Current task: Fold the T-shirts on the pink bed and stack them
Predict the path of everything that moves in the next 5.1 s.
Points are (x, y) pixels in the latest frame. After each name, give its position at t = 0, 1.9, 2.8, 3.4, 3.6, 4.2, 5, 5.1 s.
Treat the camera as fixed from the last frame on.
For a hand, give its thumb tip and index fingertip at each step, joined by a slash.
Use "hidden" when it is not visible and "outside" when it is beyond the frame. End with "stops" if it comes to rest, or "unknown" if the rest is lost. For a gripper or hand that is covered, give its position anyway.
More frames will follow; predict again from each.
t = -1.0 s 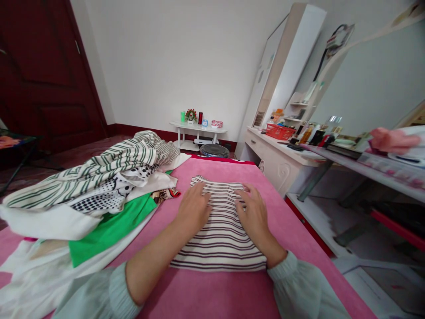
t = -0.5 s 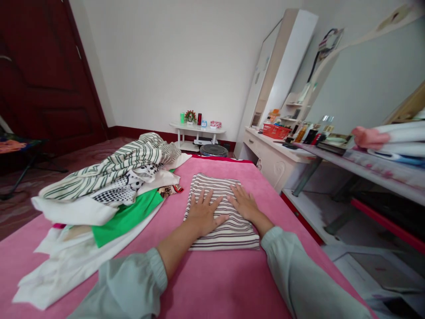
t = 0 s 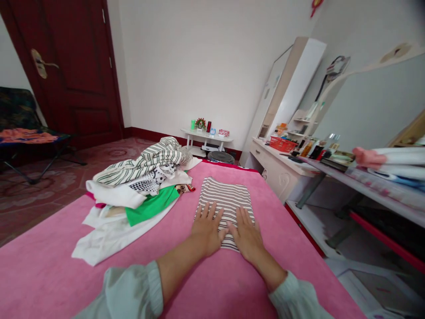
white T-shirt with thin dark stripes: (226, 206) (216, 207) (224, 210) (226, 198) (226, 199) (259, 175) (253, 178) (253, 178)
left hand: (228, 228)/(224, 209) (241, 248)/(248, 247) (200, 215)/(193, 215) (227, 243)/(240, 243) (229, 242)/(242, 244) (207, 215)/(212, 213) stops
right hand: (228, 221)/(236, 207) (249, 193)/(250, 194) (242, 216)/(242, 202) (222, 209)/(224, 202) (225, 212)/(224, 202) (261, 168)/(256, 166) unknown

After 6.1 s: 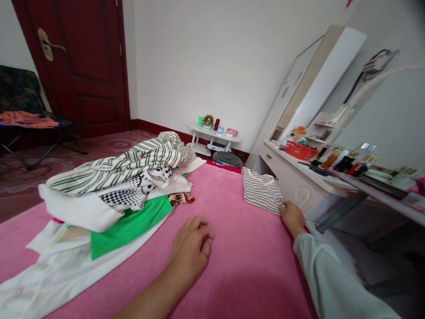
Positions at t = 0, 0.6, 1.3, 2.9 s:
white T-shirt with thin dark stripes: (263, 191) (266, 191) (274, 204) (274, 204)
cream T-shirt with green stripes: (126, 163) (126, 163) (126, 163) (170, 214)
right hand: (282, 205)/(285, 204) (263, 200)/(267, 195) (228, 231)/(236, 219) (240, 238)/(228, 228)

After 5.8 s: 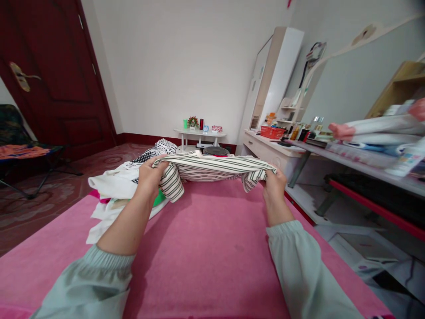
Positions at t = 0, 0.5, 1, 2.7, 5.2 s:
cream T-shirt with green stripes: (212, 168) (211, 160) (206, 175) (209, 184) (215, 192)
right hand: (264, 168)/(266, 161) (298, 161)/(302, 156) (272, 155)/(277, 149) (254, 172)/(257, 175) (247, 166)/(245, 167)

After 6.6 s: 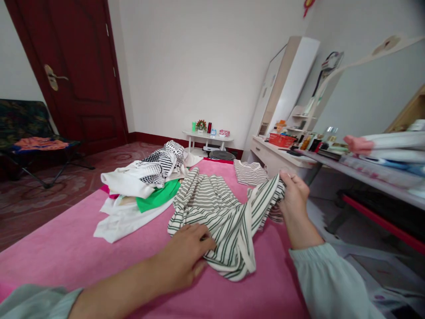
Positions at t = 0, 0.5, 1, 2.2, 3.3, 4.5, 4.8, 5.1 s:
cream T-shirt with green stripes: (219, 217) (216, 238) (213, 245) (226, 195) (222, 186) (226, 207) (229, 205) (229, 204)
right hand: (283, 168)/(284, 175) outside (315, 313)/(291, 273) (290, 174)/(294, 168) (281, 204)/(283, 202) (244, 179)/(251, 174) (249, 174)/(248, 171) (264, 174)/(266, 172)

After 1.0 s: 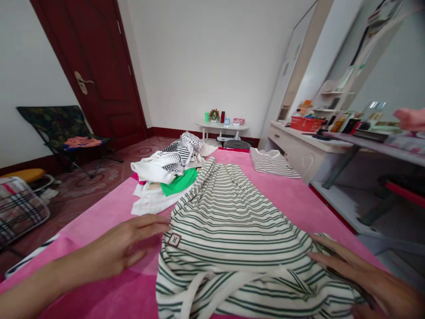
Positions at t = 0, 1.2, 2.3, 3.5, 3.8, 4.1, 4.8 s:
cream T-shirt with green stripes: (232, 226) (243, 181) (239, 173) (243, 194) (247, 193) (247, 192) (245, 195)
left hand: (146, 245)/(172, 231) (197, 149)/(195, 144) (193, 175)/(190, 171) (241, 187)/(237, 177) unknown
right hand: (342, 296)/(315, 257) (318, 157)/(323, 151) (305, 190)/(307, 188) (262, 166)/(269, 162) (267, 161)/(266, 158) (285, 161)/(287, 159) (285, 192)/(286, 185)

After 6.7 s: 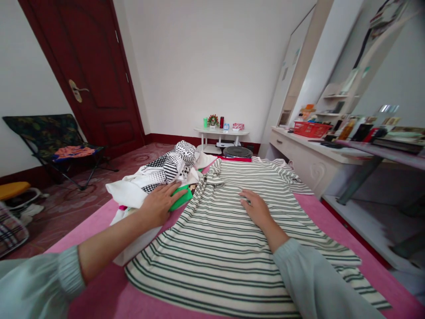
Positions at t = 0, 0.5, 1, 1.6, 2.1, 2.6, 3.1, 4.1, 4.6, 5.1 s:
pile of mixed T-shirts: (155, 183) (151, 179) (148, 176) (146, 178) (142, 183) stops
left hand: (174, 207)/(188, 192) (162, 195)/(176, 195) (175, 194)/(179, 190) (184, 191)/(182, 190) (230, 207)/(235, 194) (213, 202)/(216, 191) (180, 216)/(185, 202) (192, 190)/(189, 185) (189, 187)/(186, 186) (179, 189)/(177, 187)
right hand: (242, 199)/(238, 195) (243, 200)/(239, 195) (243, 199)/(239, 195) (244, 200)/(240, 196) (244, 200)/(240, 195) (244, 200)/(240, 196) (248, 210)/(243, 199) (286, 230)/(277, 224) stops

